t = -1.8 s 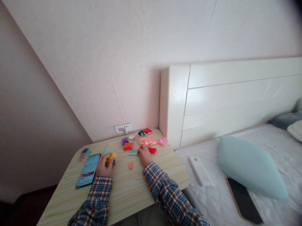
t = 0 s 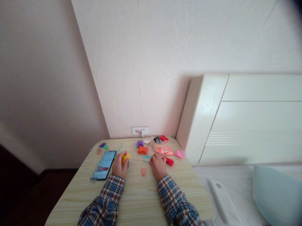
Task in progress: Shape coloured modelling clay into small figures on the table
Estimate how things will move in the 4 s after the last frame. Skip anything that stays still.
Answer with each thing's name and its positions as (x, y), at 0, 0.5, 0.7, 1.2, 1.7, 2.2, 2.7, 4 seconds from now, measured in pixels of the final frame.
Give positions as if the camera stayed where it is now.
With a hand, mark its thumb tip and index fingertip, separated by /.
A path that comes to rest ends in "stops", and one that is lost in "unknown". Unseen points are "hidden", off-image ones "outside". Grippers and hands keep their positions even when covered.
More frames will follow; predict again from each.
bag of yellow clay: (126, 158) (126, 160) (125, 160) (131, 156) (133, 157) (133, 156) (132, 157) (137, 155)
thin teal sculpting tool: (149, 161) (149, 158) (146, 157) (140, 147) (140, 147) (141, 148) (141, 153) (152, 151)
left hand: (127, 158)/(127, 153) (127, 159)/(126, 153) (127, 159)/(126, 154) (131, 152)/(131, 147) (130, 152)/(131, 147) (131, 152)/(132, 148) (131, 153)/(132, 149) (138, 154)/(142, 149)
right hand: (152, 161)/(151, 161) (150, 159)/(148, 160) (148, 158)/(146, 159) (143, 149)/(141, 150) (144, 147)/(142, 150) (144, 148)/(142, 152) (143, 152)/(142, 158) (152, 150)/(152, 154)

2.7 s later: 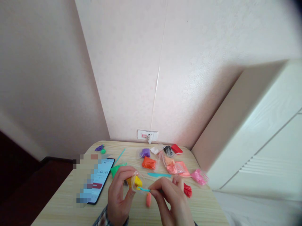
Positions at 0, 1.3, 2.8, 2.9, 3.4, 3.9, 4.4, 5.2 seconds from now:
bag of yellow clay: (134, 182) (141, 170) (139, 168) stops
thin teal sculpting tool: (150, 191) (164, 176) (152, 180) (153, 180) hidden hidden hidden hidden
tiny yellowish bit of clay: hidden (158, 170) (139, 176) (140, 175) (147, 184) (147, 189) stops
left hand: (134, 186)/(136, 177) (143, 174)/(149, 166) (140, 174)/(140, 177) (139, 175)/(139, 178) (144, 184)/(146, 187) (147, 189)/(146, 190) (145, 188)/(146, 188) (144, 188)/(145, 189)
right hand: (153, 187)/(152, 199) (164, 174)/(163, 179) (157, 181)/(153, 180) (157, 181)/(154, 179) (147, 184)/(146, 185) (147, 189)/(147, 189) stops

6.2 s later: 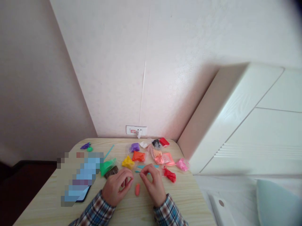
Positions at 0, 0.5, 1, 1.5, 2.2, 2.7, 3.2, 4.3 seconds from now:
tiny yellowish bit of clay: (136, 175) (137, 173) (135, 181) (134, 183) (136, 175) (135, 181) (137, 177) (135, 177)
left hand: (130, 180)/(133, 181) (129, 175)/(130, 176) (133, 180)/(134, 182) (134, 183)/(133, 185) (130, 179)/(134, 179) (132, 180)/(130, 184) (132, 179)/(130, 183) (128, 176)/(134, 175)
right hand: (141, 174)/(141, 177) (142, 174)/(141, 176) (135, 178)/(136, 182) (134, 181)/(135, 185) (139, 175)/(139, 179) (138, 176)/(140, 178) (141, 173)/(141, 178) (138, 179)/(137, 183)

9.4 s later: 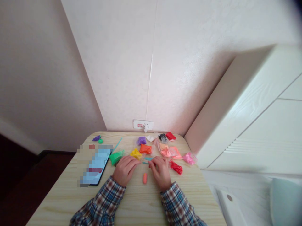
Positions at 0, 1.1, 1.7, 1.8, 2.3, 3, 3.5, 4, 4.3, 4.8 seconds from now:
left hand: (136, 164)/(141, 164) (137, 165)/(141, 165) (140, 166)/(141, 168) stops

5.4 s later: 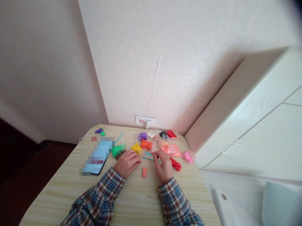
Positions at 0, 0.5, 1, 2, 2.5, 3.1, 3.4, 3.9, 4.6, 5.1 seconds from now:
tiny yellowish bit of clay: (152, 154) (142, 159) (152, 155) hidden hidden hidden hidden hidden hidden hidden
right hand: (157, 154)/(155, 156) (142, 158)/(141, 160) (153, 155)/(151, 157) (159, 167)/(153, 168) (149, 180)/(141, 175) (149, 180)/(139, 174) (149, 181)/(140, 174) (150, 179)/(140, 170) (157, 166)/(157, 166) (170, 163)/(164, 165)

